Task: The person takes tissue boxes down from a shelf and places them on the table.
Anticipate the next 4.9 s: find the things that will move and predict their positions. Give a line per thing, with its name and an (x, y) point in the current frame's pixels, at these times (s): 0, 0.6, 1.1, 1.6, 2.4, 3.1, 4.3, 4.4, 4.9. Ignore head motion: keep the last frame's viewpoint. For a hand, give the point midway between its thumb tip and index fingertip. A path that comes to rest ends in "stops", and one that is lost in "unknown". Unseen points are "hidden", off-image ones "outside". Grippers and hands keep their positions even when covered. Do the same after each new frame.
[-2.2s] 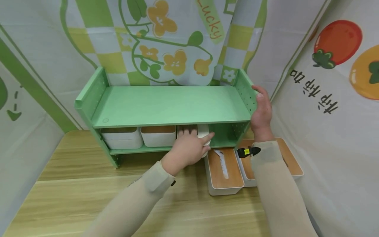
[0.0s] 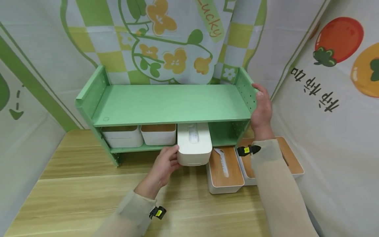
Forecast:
cream-white tissue box: (194, 140) (195, 142) (195, 142) (196, 144) (193, 159) (177, 176) (159, 180) (159, 179) (166, 176)
left hand: (173, 145) (178, 144) (178, 144) (180, 148) (174, 163) (160, 181) (144, 184) (141, 181) (148, 173)

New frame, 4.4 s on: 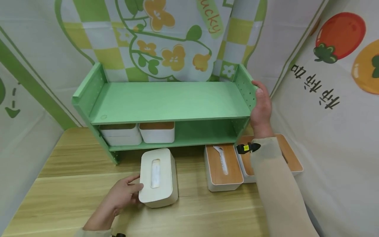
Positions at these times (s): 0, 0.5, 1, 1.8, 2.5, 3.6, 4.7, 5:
cream-white tissue box: (158, 177) (165, 174) (175, 171) (188, 167) (194, 168) stops
left hand: (140, 179) (147, 171) (158, 168) (171, 163) (176, 164) (177, 166) (162, 148) (161, 140)

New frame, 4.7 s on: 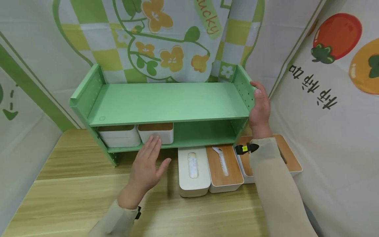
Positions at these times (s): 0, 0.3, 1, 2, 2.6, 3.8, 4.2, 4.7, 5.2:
tissue box with slotted orange wooden lid: (156, 132) (156, 132) (156, 132) (157, 135) (157, 136) (156, 138) stops
left hand: (161, 149) (159, 141) (168, 134) (169, 136) (170, 137) (165, 135) (136, 141) (139, 147) (137, 144)

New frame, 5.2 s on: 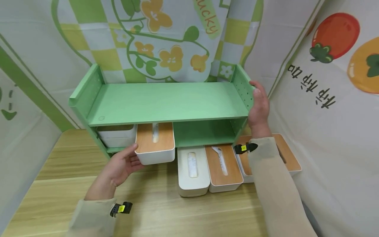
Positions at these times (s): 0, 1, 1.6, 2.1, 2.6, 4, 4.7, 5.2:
tissue box with slotted orange wooden lid: (156, 140) (155, 142) (153, 148) (152, 157) (151, 164) (151, 178) stops
left hand: (136, 144) (138, 143) (136, 152) (136, 164) (134, 173) (136, 186) (135, 185) (131, 178)

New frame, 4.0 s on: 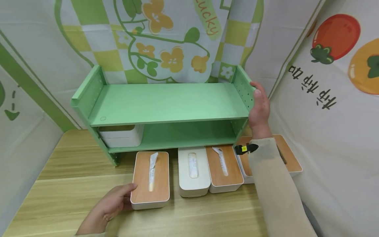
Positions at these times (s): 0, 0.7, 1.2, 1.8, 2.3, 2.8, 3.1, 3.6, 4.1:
tissue box with slotted orange wooden lid: (152, 178) (151, 178) (150, 178) (155, 173) (159, 172) (160, 171) stops
left hand: (136, 186) (135, 185) (132, 178) (136, 173) (141, 170) (142, 170) stops

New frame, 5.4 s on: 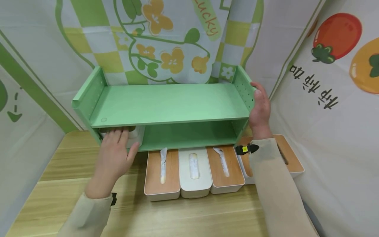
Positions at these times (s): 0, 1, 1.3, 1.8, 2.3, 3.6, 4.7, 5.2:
white tissue box with oval-hole bamboo lid: (123, 136) (125, 137) (125, 137) (126, 138) (126, 140) (127, 143) (126, 145) (126, 147)
left hand: (130, 136) (134, 139) (135, 134) (138, 131) (139, 136) (96, 145) (104, 146) (107, 148)

